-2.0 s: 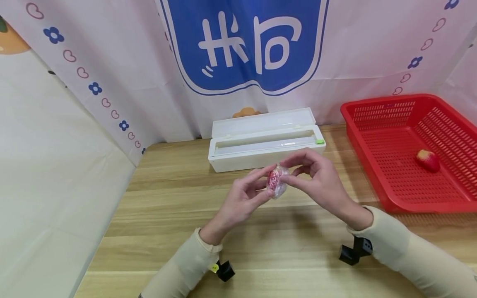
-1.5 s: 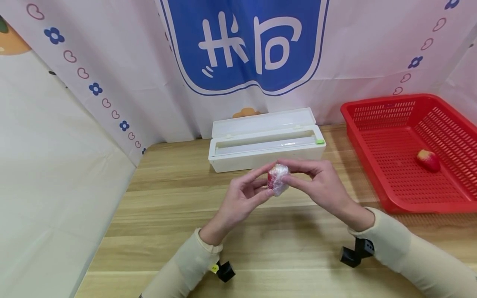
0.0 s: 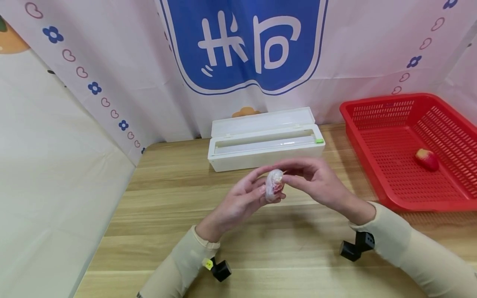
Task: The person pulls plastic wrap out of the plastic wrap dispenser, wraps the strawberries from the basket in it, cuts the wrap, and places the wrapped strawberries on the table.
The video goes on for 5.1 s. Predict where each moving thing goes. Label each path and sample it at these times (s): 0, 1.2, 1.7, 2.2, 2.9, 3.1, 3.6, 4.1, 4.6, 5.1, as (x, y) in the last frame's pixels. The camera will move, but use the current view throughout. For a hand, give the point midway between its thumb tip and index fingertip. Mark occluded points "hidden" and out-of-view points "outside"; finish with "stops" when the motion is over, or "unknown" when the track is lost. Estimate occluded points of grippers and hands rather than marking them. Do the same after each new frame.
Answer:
plastic-wrapped strawberry: (274, 185) (250, 176) (192, 165) (172, 172) (174, 179) stops
left hand: (266, 176) (240, 169) (184, 157) (163, 165) (165, 169) (165, 168) (166, 156) (205, 142) (228, 146) (229, 145)
right hand: (272, 173) (258, 160) (294, 148) (300, 151) (299, 155) (299, 156) (300, 156) (298, 154) (290, 139) (290, 143)

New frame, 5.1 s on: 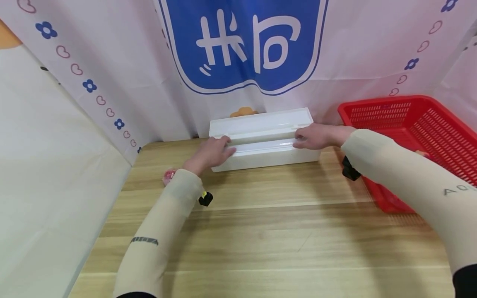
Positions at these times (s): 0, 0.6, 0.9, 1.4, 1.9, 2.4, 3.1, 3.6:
clear plastic wrap sheet: hidden (263, 140) (262, 138) (262, 135) (261, 129) (260, 120) (260, 107) (261, 97)
left hand: (227, 145) (221, 147) (219, 144) (215, 133) (209, 122) (206, 105) (201, 79) (196, 59)
right hand: (288, 143) (291, 137) (292, 132) (292, 125) (294, 113) (297, 96) (303, 66) (307, 39)

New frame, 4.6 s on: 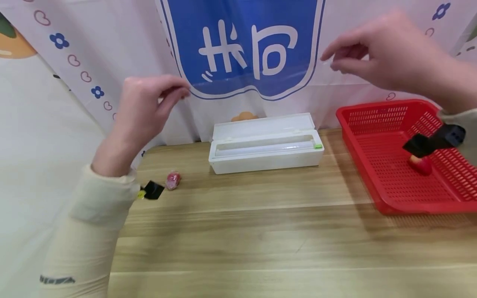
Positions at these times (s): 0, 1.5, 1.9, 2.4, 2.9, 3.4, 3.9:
clear plastic wrap sheet: (261, 112) (271, 205) (270, 205) (271, 207) stops
left hand: (183, 90) (216, 257) (218, 255) (221, 257) (221, 254) (221, 253) (222, 251)
right hand: (323, 67) (325, 257) (321, 258) (318, 254) (321, 257) (331, 251) (368, 190)

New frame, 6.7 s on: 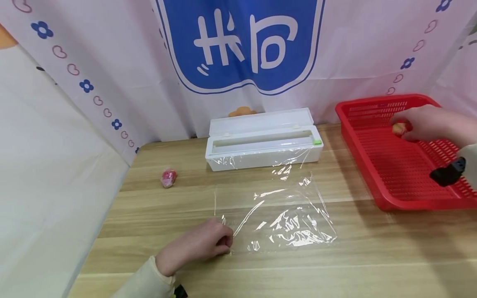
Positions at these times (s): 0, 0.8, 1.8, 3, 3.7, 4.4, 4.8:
red strawberry with yellow top: hidden (339, 145) (272, 222) (268, 229) stops
clear plastic wrap sheet: (271, 206) (270, 206) (268, 205) (269, 203) (268, 200) (268, 196) (268, 194)
left hand: (222, 250) (221, 248) (222, 247) (222, 253) (223, 244) (220, 237) (222, 224)

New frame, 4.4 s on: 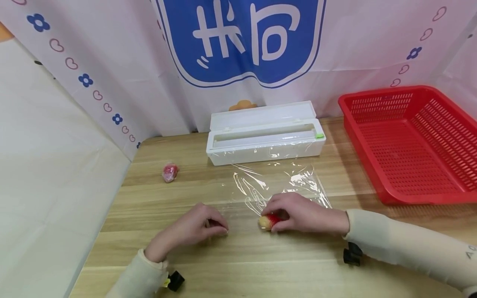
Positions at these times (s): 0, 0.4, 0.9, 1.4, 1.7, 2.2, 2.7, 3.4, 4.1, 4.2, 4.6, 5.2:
red strawberry with yellow top: (269, 222) (268, 221) (269, 220) (270, 221) (271, 222) (271, 222) (270, 219) (270, 213) (267, 212) (268, 211) (267, 209) (267, 205)
clear plastic wrap sheet: (269, 190) (269, 189) (269, 185) (270, 184) (270, 188) (270, 189) (270, 187) (269, 182) (268, 180) (268, 180) (267, 178) (267, 176)
left hand: (221, 232) (223, 219) (263, 224) (265, 222) (264, 221) (263, 221) (264, 220) (262, 209) (256, 200) (258, 204) (259, 211) (258, 204)
right hand: (259, 224) (259, 222) (259, 212) (261, 215) (284, 222) (299, 217) (279, 223) (265, 217) (263, 209) (263, 208) (262, 205) (265, 203)

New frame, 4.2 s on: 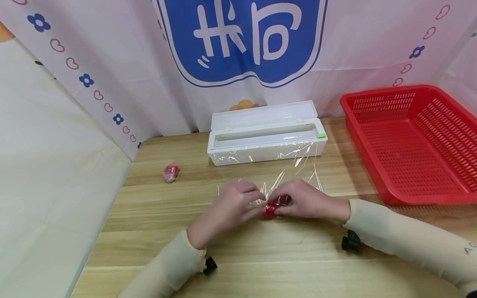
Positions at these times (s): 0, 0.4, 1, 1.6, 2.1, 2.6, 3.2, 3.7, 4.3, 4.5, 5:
red strawberry with yellow top: (269, 211) (268, 210) (268, 206) (266, 199) (265, 193) (264, 189) (265, 186) (264, 182) (264, 178) stops
clear plastic wrap sheet: (269, 180) (268, 178) (268, 176) (267, 172) (267, 169) (267, 166) (266, 165) (266, 165) (266, 164) (266, 164) (271, 167)
left hand: (259, 205) (261, 212) (259, 204) (256, 196) (256, 194) (255, 188) (257, 187) (256, 182) (255, 177) stops
right hand: (264, 209) (263, 206) (267, 203) (262, 197) (262, 192) (259, 187) (259, 182) (262, 180) (260, 178) (261, 176) (286, 168)

